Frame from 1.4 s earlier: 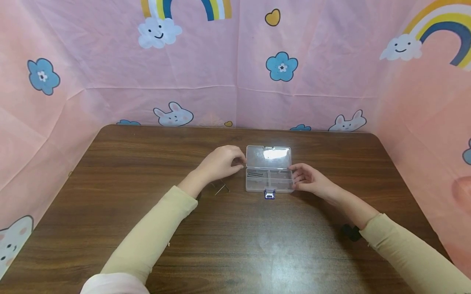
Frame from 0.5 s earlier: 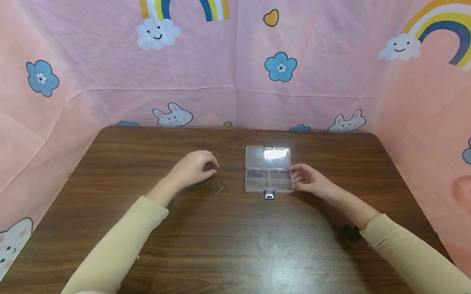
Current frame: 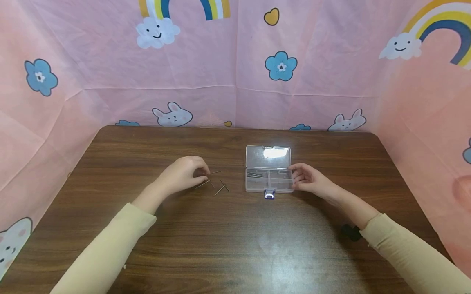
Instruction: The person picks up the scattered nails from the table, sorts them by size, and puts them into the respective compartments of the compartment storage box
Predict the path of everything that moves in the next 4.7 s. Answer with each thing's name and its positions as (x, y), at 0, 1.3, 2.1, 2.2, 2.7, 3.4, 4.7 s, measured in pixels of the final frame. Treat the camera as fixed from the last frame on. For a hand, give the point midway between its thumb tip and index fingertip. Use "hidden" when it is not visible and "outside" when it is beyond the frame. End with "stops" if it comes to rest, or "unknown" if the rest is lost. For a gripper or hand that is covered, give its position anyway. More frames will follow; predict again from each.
long metal nail: (201, 185) (203, 183) (217, 173) (221, 173) (239, 169) (257, 173) hidden
left hand: (200, 177) (193, 182) (207, 172) (210, 172) (227, 168) (244, 169) (242, 169)

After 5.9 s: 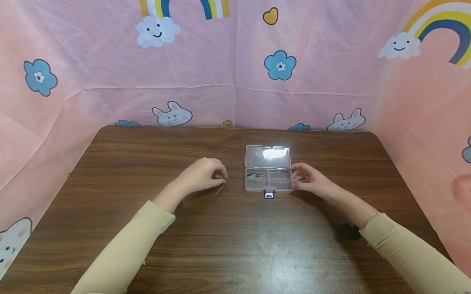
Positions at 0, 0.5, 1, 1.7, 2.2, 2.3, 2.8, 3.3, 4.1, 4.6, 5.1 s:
long metal nail: (219, 189) (219, 189) (221, 188) (224, 186) (229, 180) (232, 179) (247, 173) (257, 173) hidden hidden hidden
left hand: (218, 180) (214, 186) (215, 188) (216, 186) (222, 180) (224, 178) (237, 173) (248, 173) (251, 174) (248, 171) (239, 170)

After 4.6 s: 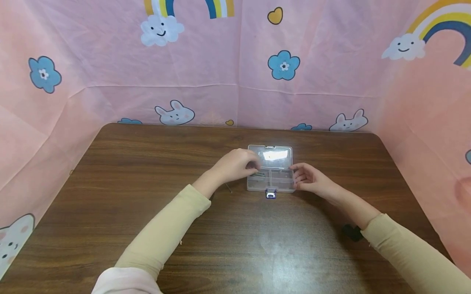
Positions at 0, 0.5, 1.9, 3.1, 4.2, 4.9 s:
long metal nail: (229, 188) (229, 188) (227, 186) (230, 177) (253, 170) (259, 172)
left hand: (250, 170) (241, 169) (219, 180) (220, 176) (243, 168) (248, 171)

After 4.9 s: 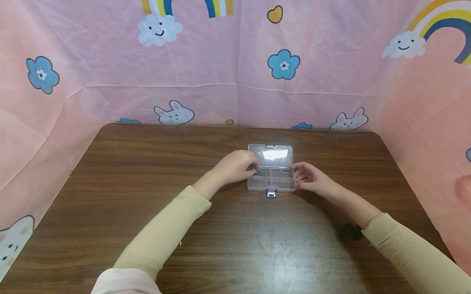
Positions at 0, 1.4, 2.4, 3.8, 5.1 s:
short metal nail: hidden hidden (203, 177) (204, 176) (239, 171)
left hand: (248, 170) (221, 164) (199, 171) (197, 176) (229, 170)

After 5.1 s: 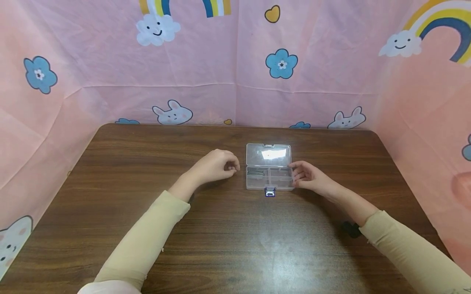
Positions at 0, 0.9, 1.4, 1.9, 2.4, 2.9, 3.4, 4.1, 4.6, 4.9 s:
short metal nail: (238, 171) (256, 178) stops
short metal nail: (214, 184) (214, 184) (214, 184) (214, 184) (214, 184) (214, 184) (214, 184) (216, 182) (220, 178) (226, 176)
left hand: (228, 170) (246, 177) (248, 179) (240, 173) (226, 173) (216, 176) (210, 180) (206, 180) (209, 177) (216, 176)

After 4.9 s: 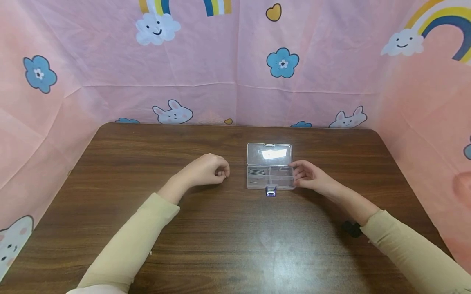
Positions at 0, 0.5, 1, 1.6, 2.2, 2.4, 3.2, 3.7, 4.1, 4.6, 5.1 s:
short metal nail: (227, 176) (242, 175) (254, 177) (257, 179) hidden hidden hidden hidden hidden hidden hidden
left hand: (217, 176) (231, 175) (243, 177) (248, 178) (244, 174) (240, 171) (221, 163) (214, 166) (211, 169) (210, 167) (209, 166)

